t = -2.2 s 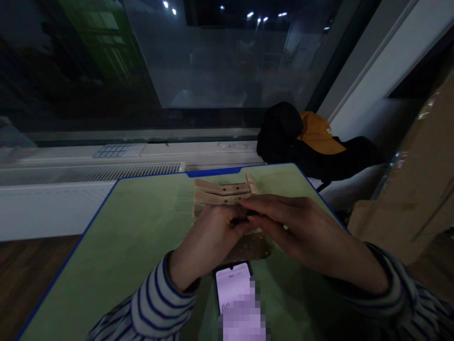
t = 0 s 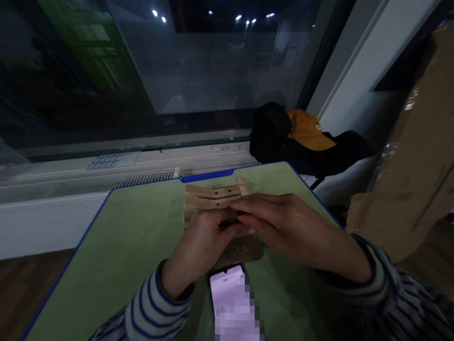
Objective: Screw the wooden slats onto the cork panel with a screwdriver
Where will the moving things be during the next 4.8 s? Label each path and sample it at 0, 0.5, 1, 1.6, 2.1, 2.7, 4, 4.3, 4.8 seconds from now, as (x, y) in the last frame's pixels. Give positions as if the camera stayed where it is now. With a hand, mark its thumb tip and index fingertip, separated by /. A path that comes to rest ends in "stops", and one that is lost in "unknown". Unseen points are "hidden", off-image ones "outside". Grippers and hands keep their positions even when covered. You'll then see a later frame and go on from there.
right hand: (246, 220)/(227, 207) (242, 219)/(234, 208) (241, 222)/(235, 211) (241, 223)/(228, 211) (240, 220)/(233, 209) (238, 219)/(237, 210) (240, 222)/(228, 213) (236, 220)/(232, 211) (238, 221)/(226, 211)

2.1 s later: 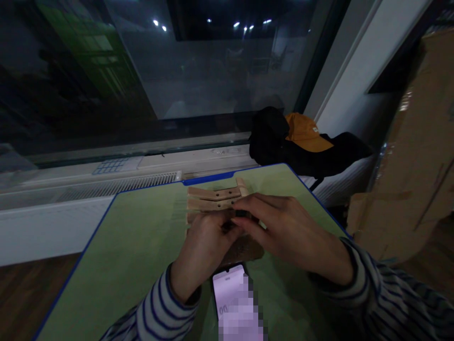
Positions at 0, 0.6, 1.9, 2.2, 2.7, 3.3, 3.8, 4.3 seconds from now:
left hand: (240, 223)/(242, 221) (240, 224)/(246, 222) (242, 224)/(247, 230) (240, 224)/(244, 225) (241, 225)/(245, 233) (240, 222)/(243, 222) (241, 223)/(244, 229) (241, 223)/(246, 229)
right hand: (240, 220)/(233, 210) (238, 219)/(237, 211) (239, 221)/(228, 213) (236, 220)/(232, 211) (238, 220)/(227, 212) (240, 220)/(227, 207) (237, 216)/(237, 208) (241, 222)/(224, 211)

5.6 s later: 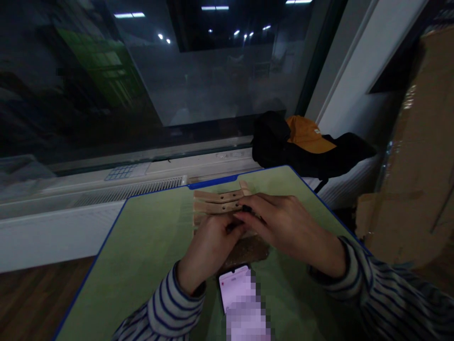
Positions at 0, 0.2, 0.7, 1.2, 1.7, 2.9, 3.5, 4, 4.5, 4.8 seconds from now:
right hand: (241, 218)/(240, 208) (240, 222)/(231, 204) (240, 221)/(238, 209) (244, 220)/(232, 211) (240, 221)/(236, 210) (240, 221)/(236, 214) (242, 221)/(227, 209) (238, 219)/(238, 208) (239, 219)/(238, 210) (239, 216)/(243, 208)

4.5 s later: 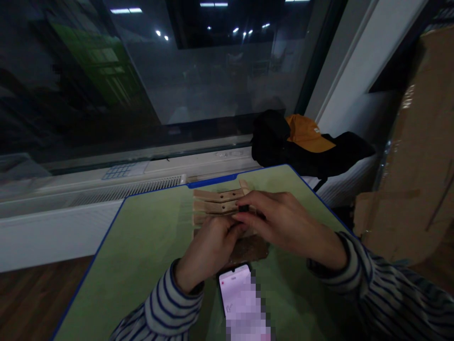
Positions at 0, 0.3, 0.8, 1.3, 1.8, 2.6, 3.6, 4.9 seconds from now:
right hand: (240, 218)/(238, 209) (239, 215)/(243, 207) (239, 219)/(238, 211) (244, 220)/(229, 202) (240, 218)/(235, 207) (239, 217)/(237, 210) (242, 215)/(242, 209) (240, 219)/(233, 212)

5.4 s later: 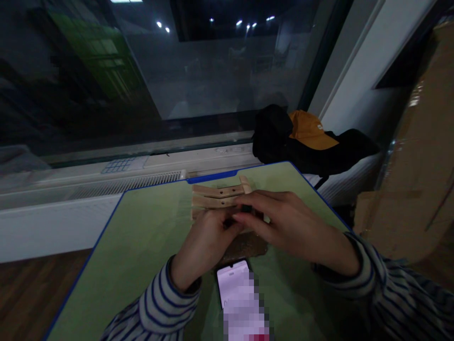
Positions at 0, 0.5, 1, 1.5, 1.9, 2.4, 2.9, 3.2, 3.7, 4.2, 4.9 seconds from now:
left hand: (243, 220)/(248, 220) (243, 221)/(252, 225) (248, 221)/(253, 220) (244, 221)/(252, 222) (247, 219)/(251, 219) (245, 222)/(253, 219) (244, 221)/(255, 221) (242, 222)/(252, 222) (241, 227)/(252, 233) (241, 222)/(246, 233) (240, 222)/(248, 236)
right hand: (239, 218)/(232, 204) (240, 215)/(236, 207) (246, 217)/(231, 199) (242, 213)/(236, 207) (244, 215)/(228, 197) (243, 213)/(238, 207) (247, 215)/(234, 207) (243, 213)/(239, 207) (247, 217)/(235, 213) (248, 215)/(235, 208) (252, 208)/(246, 212)

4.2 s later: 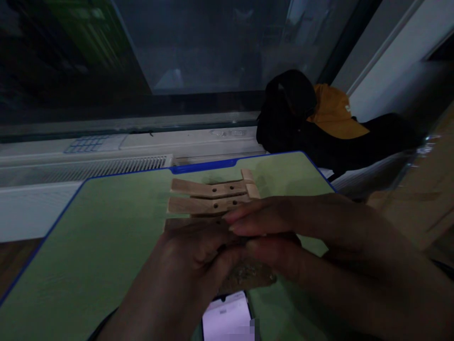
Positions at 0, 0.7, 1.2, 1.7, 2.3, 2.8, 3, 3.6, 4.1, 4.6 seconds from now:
left hand: (240, 243)/(249, 263) (238, 244)/(251, 271) (243, 249)/(262, 250) (236, 247)/(250, 269) (243, 243)/(251, 271) (237, 250)/(247, 285) (229, 256)/(231, 295) (241, 243)/(247, 267) (242, 250)/(259, 268) (245, 247)/(267, 244)
right hand: (258, 251)/(234, 241) (272, 250)/(261, 262) (267, 248)/(254, 239) (270, 249)/(240, 234) (257, 250)/(239, 224) (262, 249)/(241, 227) (256, 249)/(242, 229) (260, 241)/(235, 216) (257, 254)/(241, 238) (249, 251)/(242, 233)

